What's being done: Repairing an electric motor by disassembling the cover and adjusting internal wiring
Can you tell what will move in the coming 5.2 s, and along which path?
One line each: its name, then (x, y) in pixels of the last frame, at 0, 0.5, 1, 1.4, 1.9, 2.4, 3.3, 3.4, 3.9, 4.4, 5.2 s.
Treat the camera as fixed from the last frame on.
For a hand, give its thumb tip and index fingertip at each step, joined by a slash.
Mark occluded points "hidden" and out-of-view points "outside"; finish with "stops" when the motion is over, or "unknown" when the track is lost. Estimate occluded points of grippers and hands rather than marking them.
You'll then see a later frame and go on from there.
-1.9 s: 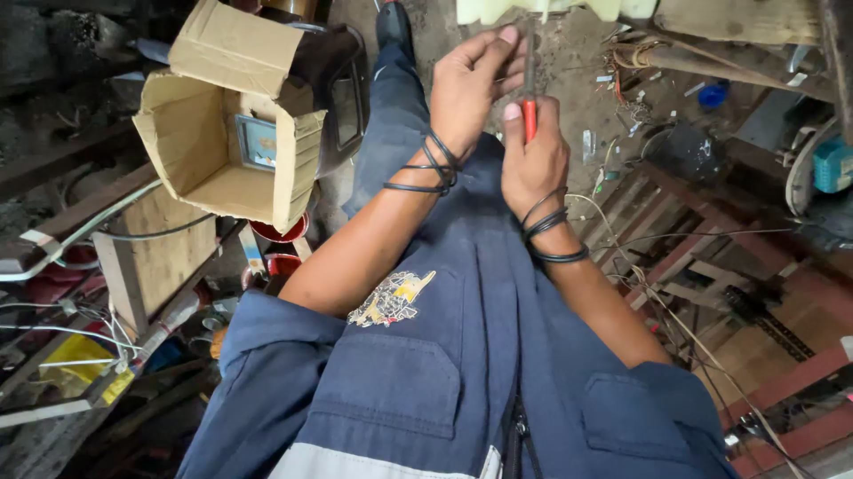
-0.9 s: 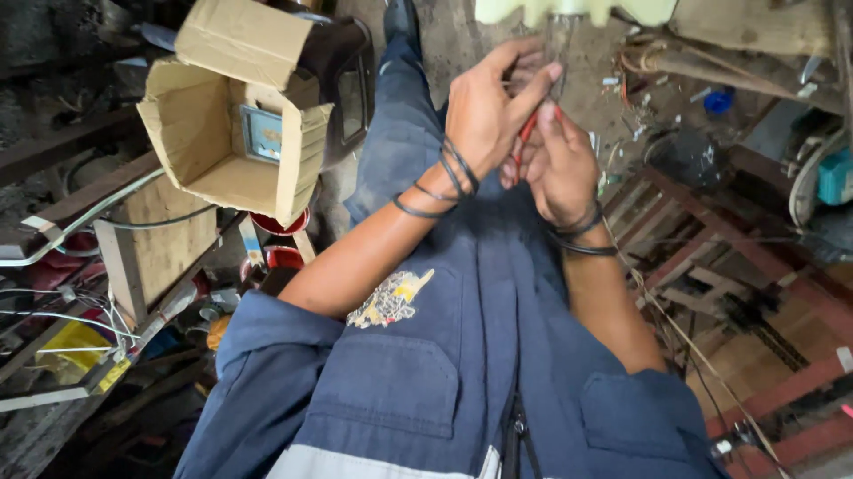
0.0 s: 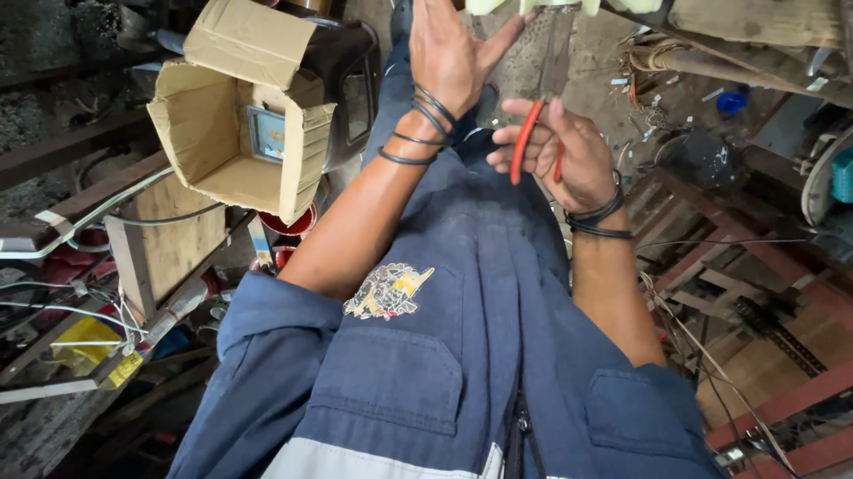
red-handled long-nose pliers: (548, 98) (543, 106) (546, 109) (546, 83) (550, 88) (552, 87) (563, 121) (559, 117) (561, 100) (581, 92) (576, 79)
left hand: (522, 14)/outside (515, 22)/outside (467, 13)/(474, 6) outside/(490, 39) outside/(497, 31) outside/(524, 4) (455, 7)/(455, 7) (449, 9)/(454, 3) (471, 20)/(467, 8) (463, 4)/(470, 9) (516, 62)/(515, 47)
right hand: (561, 104)/(510, 107) (523, 121)/(523, 123) (544, 109)/(532, 104) (544, 74)/(543, 79) (551, 78)/(551, 86) (551, 80)/(551, 96) (562, 110)/(555, 107) (561, 107)/(550, 106) (562, 93)/(556, 91) (582, 84)/(582, 76) (575, 70)/(580, 62)

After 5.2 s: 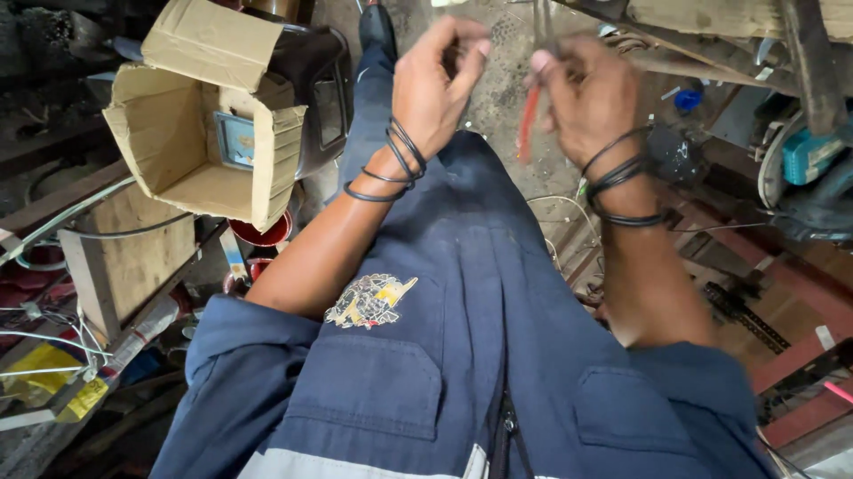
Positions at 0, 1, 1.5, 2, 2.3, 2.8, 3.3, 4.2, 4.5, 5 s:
red-handled long-nose pliers: (542, 69) (463, 54) (446, 43) (454, 28) (456, 14) (452, 16) (494, 158) (510, 118) (499, 103) (523, 103)
left hand: (483, 52)/(482, 38) (411, 64)/(408, 78) (409, 45)/(401, 61) (425, 5)/(408, 17) outside outside (464, 43)/outside (462, 55)/(472, 20) (451, 74)/(458, 57) outside
right hand: (541, 60)/(545, 52) (476, 37)/(457, 68) (470, 33)/(445, 60) (490, 16)/(446, 28) (497, 9)/(448, 13) outside/(455, 9) (490, 145)/(484, 138) (497, 132)/(485, 136) (502, 120)/(478, 138) (507, 116)/(500, 115)

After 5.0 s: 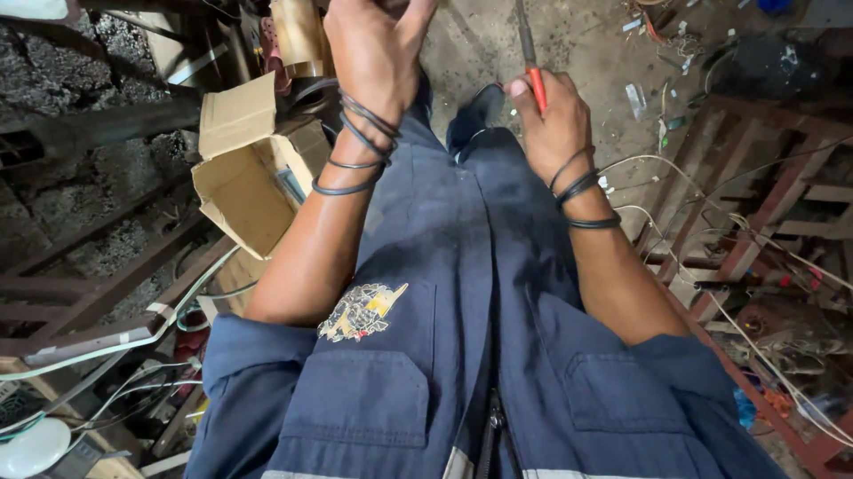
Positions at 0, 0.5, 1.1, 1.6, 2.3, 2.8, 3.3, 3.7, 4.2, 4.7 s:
left hand: outside outside/(405, 19) outside/(403, 20) outside/(404, 9) outside outside outside/(402, 8) outside outside outside
right hand: (518, 89)/(513, 90) (519, 79)/(511, 80) (519, 75)/(517, 71) (518, 75)/(518, 76) (517, 74)/(517, 72) (515, 71)/(514, 79) (519, 71)/(522, 80) (513, 77)/(519, 78) (513, 70)/(531, 68) (506, 73)/(518, 71)

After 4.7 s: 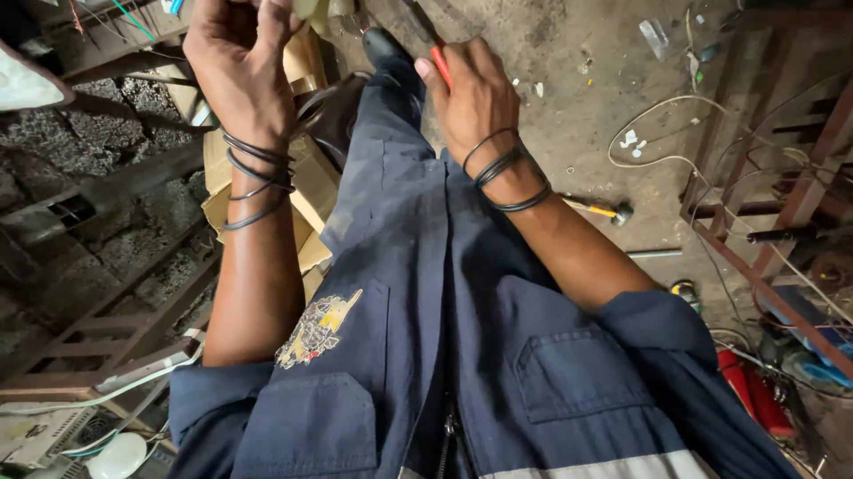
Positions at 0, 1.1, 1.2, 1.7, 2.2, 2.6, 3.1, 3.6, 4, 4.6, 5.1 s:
left hand: outside (380, 65)/(355, 42) (368, 44)/(339, 20) (383, 33)/(355, 16) (381, 18)/(355, 12) (383, 20)/(363, 11) (379, 17)/(362, 15) (375, 22)/(360, 21) (378, 15)/(354, 16) (372, 16)/(358, 18) (369, 16)/(361, 7)
right hand: (425, 67)/(439, 61) (446, 53)/(433, 67) (441, 47)/(428, 70) (437, 44)/(423, 75) (438, 49)/(427, 79) (440, 48)/(427, 75) (438, 45)/(424, 75) (432, 50)/(421, 79) (431, 55)/(416, 83) (431, 59)/(422, 80) (412, 76)/(434, 68)

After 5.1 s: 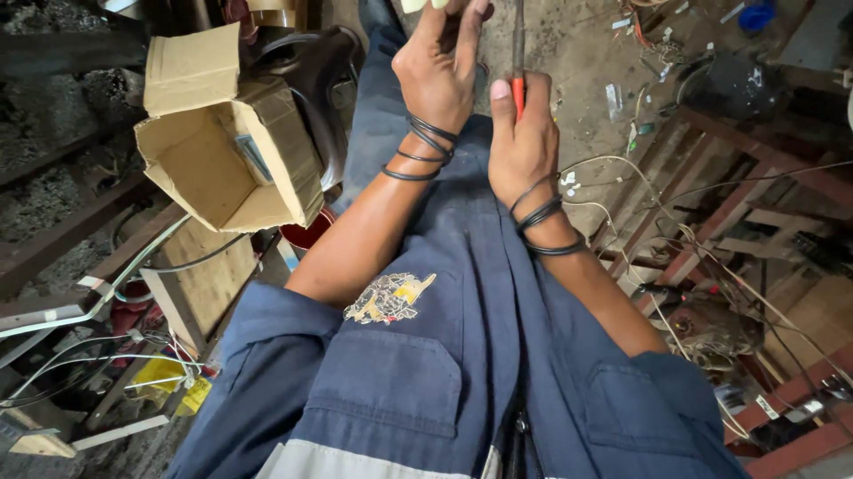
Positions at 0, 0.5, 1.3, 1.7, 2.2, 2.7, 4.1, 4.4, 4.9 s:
red-handled long-nose pliers: (518, 76) (521, 68) (518, 62) (517, 64) (517, 64) (518, 65) (576, 113) (585, 61) (599, 8)
left hand: (477, 12)/outside (475, 6)/outside (475, 2)/outside (475, 1)/outside outside outside outside outside (478, 33)/outside
right hand: (499, 89)/(509, 84) (504, 85)/(513, 85) (499, 77)/(508, 79) (500, 80)/(508, 84) (493, 83)/(507, 78) (495, 81)/(509, 79) (563, 129)/(567, 132) (582, 85)/(587, 56) (608, 16)/outside

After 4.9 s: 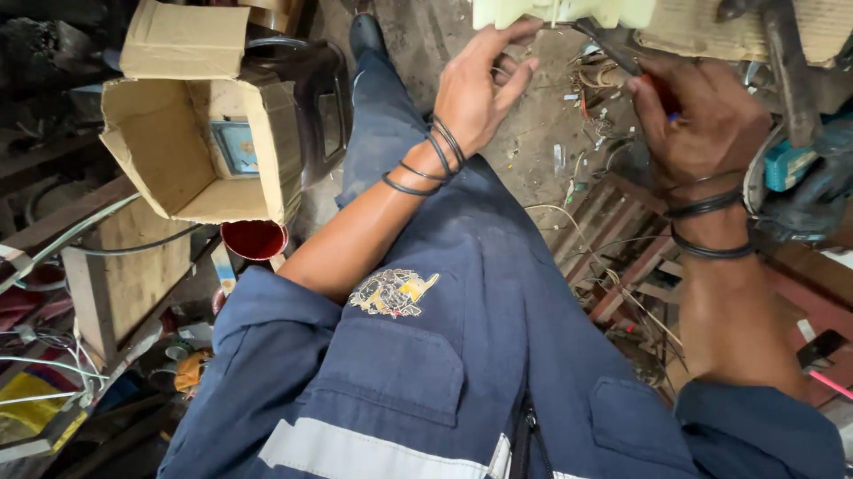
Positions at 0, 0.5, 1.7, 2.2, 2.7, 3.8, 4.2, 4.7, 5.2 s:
red-handled long-nose pliers: (632, 67) (629, 50) (640, 20) (607, 146) (592, 202) (586, 193) (594, 177) outside outside
left hand: (530, 66)/(534, 27) (533, 62)/(531, 21) outside/(499, 3) outside (601, 80)/outside (664, 166)/(656, 95) (613, 172)/(601, 153) (389, 95)/(370, 80) (383, 183)/(388, 181)
right hand: (637, 73)/(652, 59) (635, 57)/(651, 47) (644, 14)/(676, 7) (653, 28)/(684, 22) (597, 209)/(599, 214) (588, 199)/(592, 204) (603, 182)/(595, 188) outside outside

